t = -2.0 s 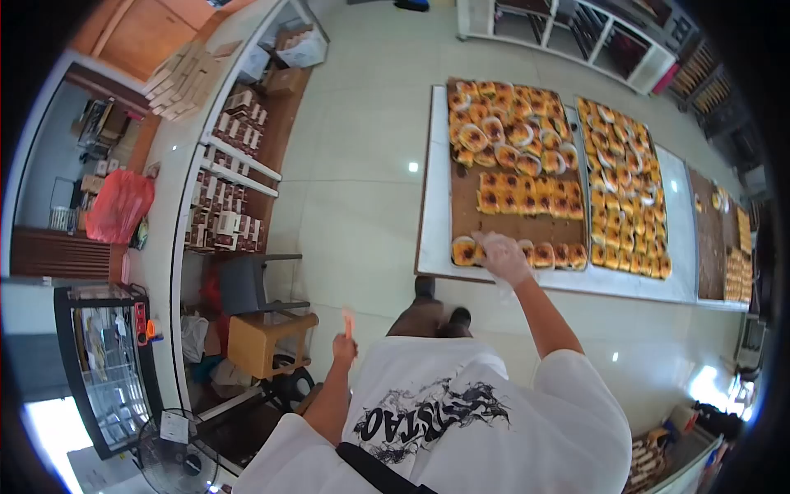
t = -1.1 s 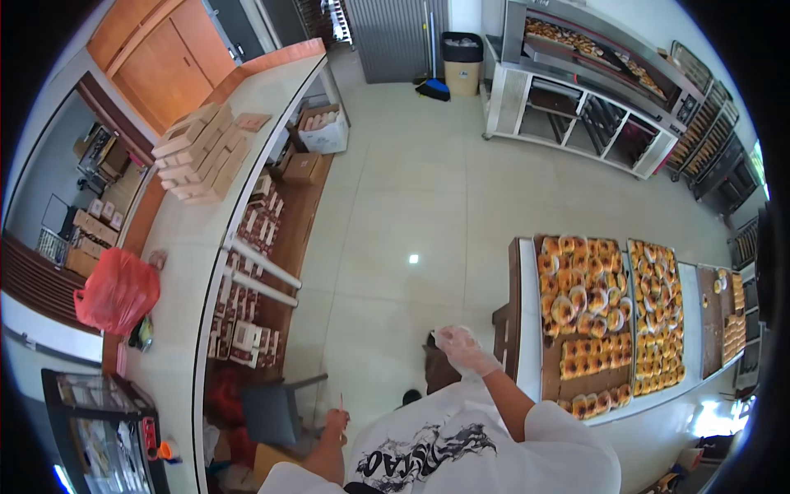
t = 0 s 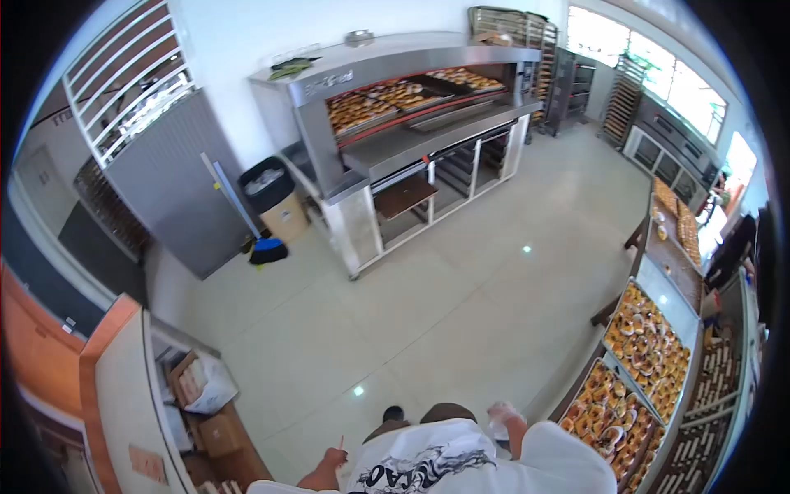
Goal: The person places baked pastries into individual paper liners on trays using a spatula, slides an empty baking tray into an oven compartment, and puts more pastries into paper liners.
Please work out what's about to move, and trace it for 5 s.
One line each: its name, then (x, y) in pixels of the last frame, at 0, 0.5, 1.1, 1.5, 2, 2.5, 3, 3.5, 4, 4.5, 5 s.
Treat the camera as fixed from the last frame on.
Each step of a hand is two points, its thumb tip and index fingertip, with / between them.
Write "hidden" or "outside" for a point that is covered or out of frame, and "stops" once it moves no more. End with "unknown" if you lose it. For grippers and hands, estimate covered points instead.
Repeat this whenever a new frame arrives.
orange spatula: (342, 443) (449, 255) (518, 84) (518, 31) (516, 32) (511, 31) (490, 49) (559, 193) (558, 247) (538, 354) outside
stack of white paper liners: hidden hidden (505, 37) (505, 37) (505, 37) (507, 35) (494, 60) (553, 190) (545, 239) (518, 345) (458, 492)
left hand: (351, 455)/(346, 457) (449, 270)/(444, 276) (521, 95)/(515, 96) (516, 38)/(512, 38) (510, 34)/(508, 32) (505, 30)/(504, 30) (495, 58)/(494, 59) (559, 185)/(560, 189) (555, 236)/(551, 240) (528, 334)/(530, 336) outside
right hand: (490, 418)/(488, 414) (513, 370)/(511, 364) (549, 270)/(549, 274) (565, 236)/(564, 239) (565, 196)/(565, 198) (552, 160)/(552, 161) (539, 162)/(539, 163) (529, 177)/(521, 187) (547, 228)/(548, 234) (522, 334)/(519, 340) (461, 490)/(454, 488)

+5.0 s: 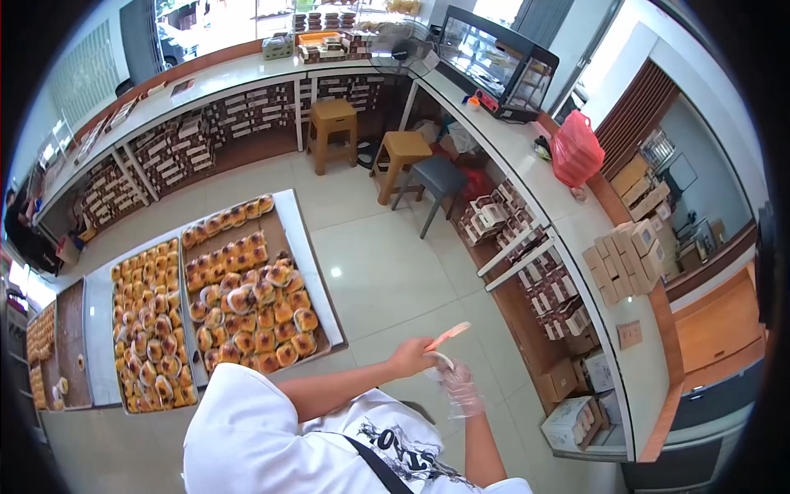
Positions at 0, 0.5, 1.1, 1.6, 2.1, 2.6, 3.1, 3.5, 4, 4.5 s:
orange spatula: (447, 336) (433, 236) (369, 189) (301, 146) (268, 126) (229, 158) (217, 191) (225, 197) (263, 225) (260, 230)
stack of white paper liners: (439, 363) (442, 253) (379, 197) (314, 156) (280, 141) (244, 168) (222, 183) (215, 213) (204, 220) (204, 221)
left hand: (439, 360)/(429, 355) (443, 251)/(440, 254) (380, 196)/(374, 198) (312, 151)/(307, 155) (275, 129)/(273, 133) (243, 154)/(243, 160) (222, 179)/(229, 180) (232, 186)/(234, 191) (270, 216)/(271, 220) (272, 220)/(274, 221)
right hand: (437, 365)/(439, 367) (448, 252)/(448, 255) (385, 197)/(387, 197) (319, 154)/(322, 155) (284, 138)/(282, 142) (243, 166)/(245, 170) (216, 176)/(216, 186) (208, 207)/(207, 212) (199, 212)/(199, 216) (200, 210)/(199, 216)

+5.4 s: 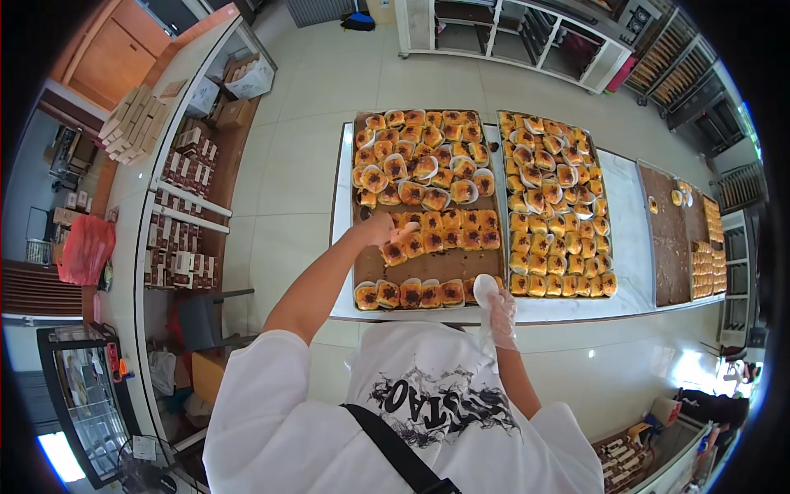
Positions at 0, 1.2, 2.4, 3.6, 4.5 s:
orange spatula: (402, 231) (379, 239) hidden hidden hidden
stack of white paper liners: (485, 289) (459, 263) (479, 284) (481, 291) (485, 292)
golden square pastry: (394, 253) hidden hidden (384, 268) (384, 268)
left hand: (386, 238)/(384, 239) (365, 253)/(375, 244) (389, 251)/(390, 248) (397, 242)/(397, 241) (389, 221)/(389, 219)
right hand: (491, 293)/(491, 292) (467, 263)/(468, 264) (486, 287)/(486, 287) (488, 295)/(487, 294) (490, 297)/(490, 296)

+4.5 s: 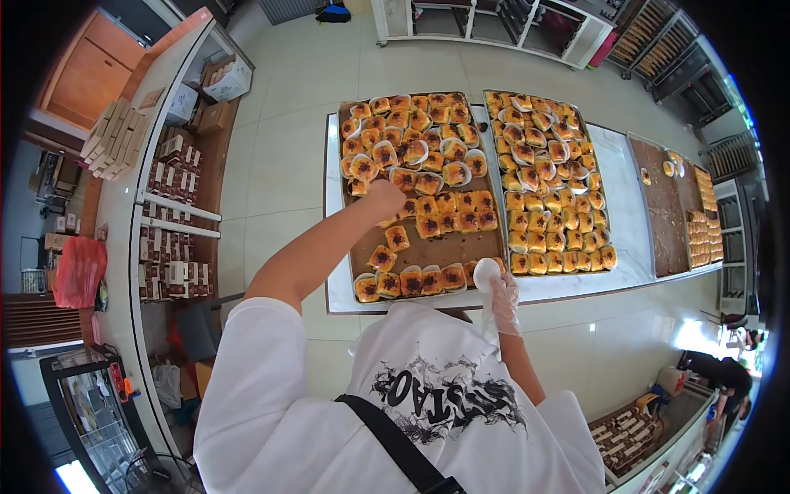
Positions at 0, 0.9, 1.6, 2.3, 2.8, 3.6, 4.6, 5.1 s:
orange spatula: hidden hidden hidden (358, 265) (362, 280) (341, 278) (384, 239) (369, 252)
stack of white paper liners: (486, 274) (488, 281) (480, 279) (386, 248) (392, 253) (353, 261) (414, 262) (394, 269)
golden square pastry: (386, 220) hidden hidden (362, 221) stops
left hand: (383, 210)/(383, 208) (406, 202)/(404, 202) (401, 214)/(401, 210) (361, 262)/(356, 267) (355, 280)/(361, 286) (357, 285)/(354, 292) (405, 262)/(392, 253) (388, 274)/(375, 261)
right hand: (493, 278)/(492, 277) (495, 283)/(493, 283) (487, 282)/(486, 282) (394, 248)/(400, 245) (393, 242)/(400, 242) (346, 261)/(355, 250) (415, 257)/(419, 250) (403, 269)/(407, 256)

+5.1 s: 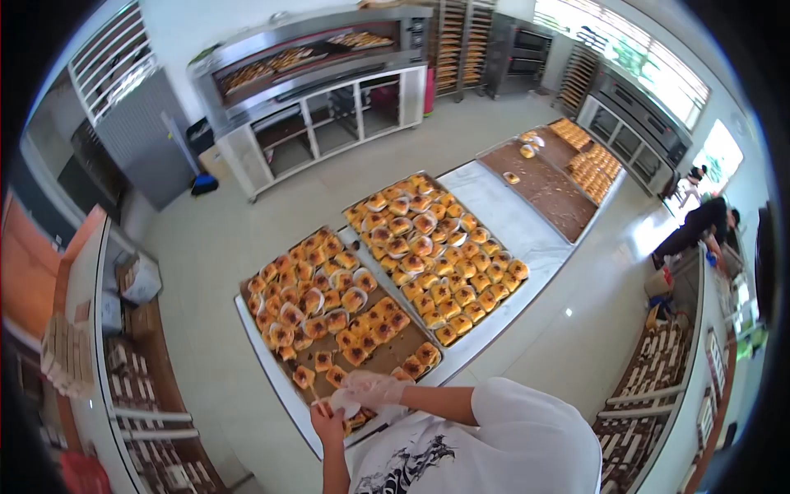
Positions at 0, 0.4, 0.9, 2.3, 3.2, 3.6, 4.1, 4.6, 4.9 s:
orange spatula: (318, 400) (332, 408) (344, 401) (302, 407) (307, 404) (300, 409) (293, 414) (301, 383) (298, 377)
stack of white paper liners: (344, 403) (338, 348) (328, 365) (298, 375) (287, 371) (307, 370) (305, 397) (322, 397) (325, 397)
golden square pastry: (336, 375) (336, 375) (342, 383) (343, 394) stops
golden square pastry: (304, 377) (304, 377) (304, 377) (304, 377) (304, 377) (301, 387) (311, 395) stops
white paper liner: hidden (340, 346) (332, 364) (344, 391) stops
white paper liner: hidden hidden hidden (311, 371) (299, 369) (322, 366) (314, 392) stops
left hand: (343, 408)/(328, 404) (339, 427)/(340, 421) (348, 418)/(348, 410) (311, 422)/(312, 419) (315, 413)/(316, 413) (309, 421)/(310, 413) (310, 427)/(310, 425) (323, 394)/(315, 393) (318, 392)/(304, 389)
right hand: (351, 399)/(348, 387) (343, 345)/(341, 338) (335, 362)/(333, 358) (299, 375)/(298, 367) (295, 371)/(289, 361) (312, 372)/(302, 360) (301, 404)/(291, 384) (302, 378)/(311, 377) (307, 386)/(311, 379)

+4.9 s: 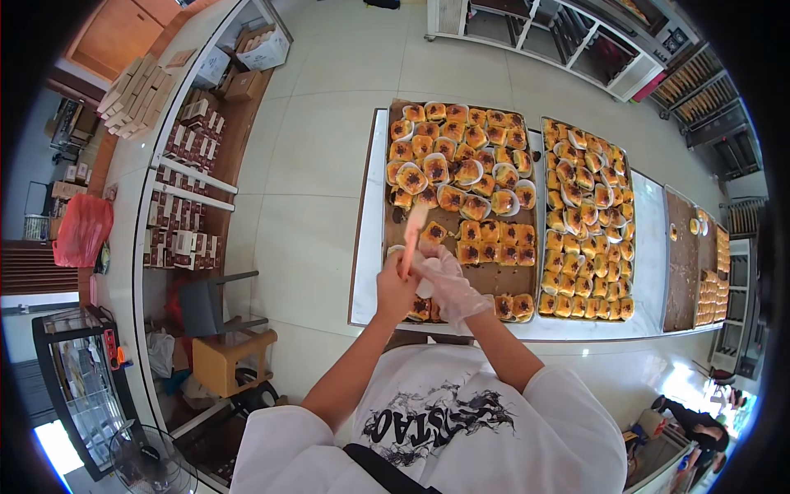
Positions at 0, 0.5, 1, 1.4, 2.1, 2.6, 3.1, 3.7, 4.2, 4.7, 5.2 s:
orange spatula: (411, 241) (418, 257) (406, 272) (367, 266) (462, 261) (469, 261) (457, 246) (456, 277) (444, 287) (463, 287) (424, 255)
stack of white paper liners: (425, 283) (452, 256) (438, 263) (448, 278) (465, 304) (477, 297) (499, 302) (493, 289) (495, 294) (499, 293) (489, 290)
golden square pastry: (433, 233) (427, 239) (415, 246) (399, 237) stops
golden square pastry: (468, 252) (468, 252) (468, 252) (468, 252) (468, 252) (468, 252) (468, 252) (465, 274) (477, 285) (491, 271) hidden
white paper liner: (427, 266) (428, 222) (414, 238) (398, 234) stops
white paper liner: hidden hidden hidden hidden hidden (473, 293) (500, 289) (489, 276) (492, 277) (500, 272) (487, 266)
left hand: (420, 272)/(407, 257) (414, 272)/(417, 272) (404, 287)/(410, 279) (378, 287)/(374, 287) (455, 294)/(452, 265) (465, 286)/(463, 272) (433, 254)/(438, 248) (442, 277)/(434, 282) (425, 287)/(420, 293) (442, 296)/(442, 304) (406, 274)/(405, 278)
right hand: (419, 261)/(423, 253) (440, 228)/(436, 217) (418, 238)/(424, 234) (391, 253)/(397, 235) (476, 307)/(479, 302) (488, 294)/(487, 293) (508, 295)/(509, 295) (500, 276)/(501, 277) (503, 278)/(507, 279) (504, 270)/(507, 270) (499, 271)/(500, 269)

